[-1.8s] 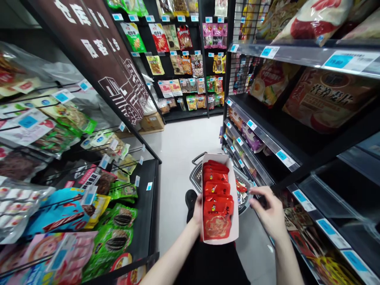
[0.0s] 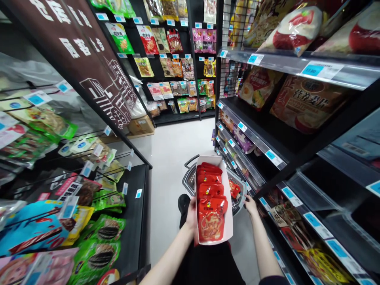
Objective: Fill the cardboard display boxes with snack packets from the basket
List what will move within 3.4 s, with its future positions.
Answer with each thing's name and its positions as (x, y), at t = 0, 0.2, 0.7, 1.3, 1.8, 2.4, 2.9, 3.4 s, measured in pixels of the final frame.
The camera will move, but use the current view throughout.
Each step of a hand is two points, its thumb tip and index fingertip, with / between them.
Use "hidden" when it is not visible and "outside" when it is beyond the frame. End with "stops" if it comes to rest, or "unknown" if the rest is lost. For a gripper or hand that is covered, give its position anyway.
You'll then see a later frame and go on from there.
red and white cardboard display box: (213, 200) (213, 201) (216, 210) (216, 205) (214, 202) stops
red snack packet: (211, 221) (210, 221) (216, 229) (327, 248) hidden hidden hidden hidden
red snack packet: hidden hidden hidden (214, 223) (212, 221) (213, 222) (214, 223) (272, 217)
right hand: (244, 187)/(244, 191) (246, 186)/(245, 187) (223, 219)/(219, 209) (308, 221)/(294, 218) unknown

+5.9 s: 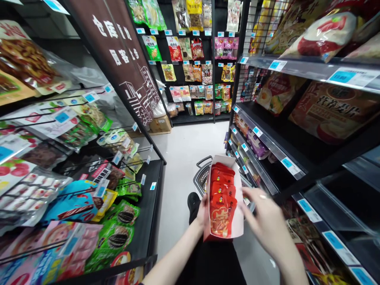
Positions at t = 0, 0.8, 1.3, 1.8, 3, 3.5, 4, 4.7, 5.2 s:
red snack packet: (221, 217) (318, 242) hidden hidden hidden hidden hidden hidden hidden
red snack packet: hidden (220, 210) (219, 210) (218, 210) (328, 236) (268, 210) hidden hidden hidden
red snack packet: hidden hidden hidden hidden (219, 214) (218, 213) (217, 214) (222, 219) (224, 223)
right hand: (231, 207)/(229, 192) (280, 202)/(284, 211) unknown

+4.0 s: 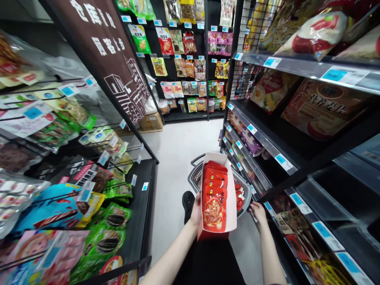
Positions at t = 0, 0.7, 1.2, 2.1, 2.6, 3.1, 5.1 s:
red snack packet: (214, 212) (219, 217) (221, 221) (337, 249) (255, 195) hidden hidden

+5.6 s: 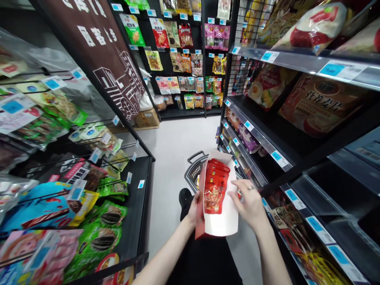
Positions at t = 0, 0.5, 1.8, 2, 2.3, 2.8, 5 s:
red snack packet: (213, 196) (217, 205) hidden hidden hidden hidden hidden
red snack packet: hidden hidden (211, 187) (211, 188) (215, 188) (220, 208) hidden
right hand: (231, 191)/(230, 182) (219, 201)/(217, 183) unknown

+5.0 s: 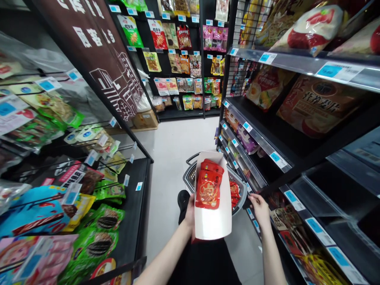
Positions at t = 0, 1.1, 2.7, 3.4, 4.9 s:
red and white cardboard display box: (213, 196) (221, 212) (216, 200) (219, 208) hidden
red snack packet: (208, 191) (220, 217) hidden hidden hidden
red snack packet: hidden hidden (215, 187) (222, 191) (247, 204)
left hand: (197, 194)/(215, 195) (205, 203)/(217, 203) (198, 196)/(213, 197) (203, 200)/(219, 201) unknown
right hand: (252, 195)/(251, 196) (210, 212)/(206, 197) (243, 195)/(243, 198) (226, 190)/(231, 176) (256, 201)/(259, 208)

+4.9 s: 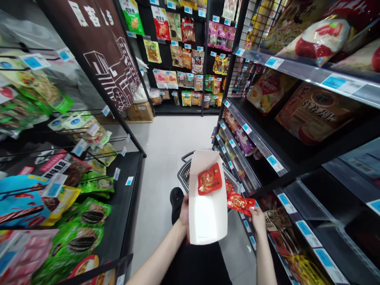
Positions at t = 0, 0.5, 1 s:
red and white cardboard display box: hidden (211, 199) (219, 212)
right hand: (251, 202)/(253, 209) (245, 192)/(244, 195) (228, 191)/(226, 177)

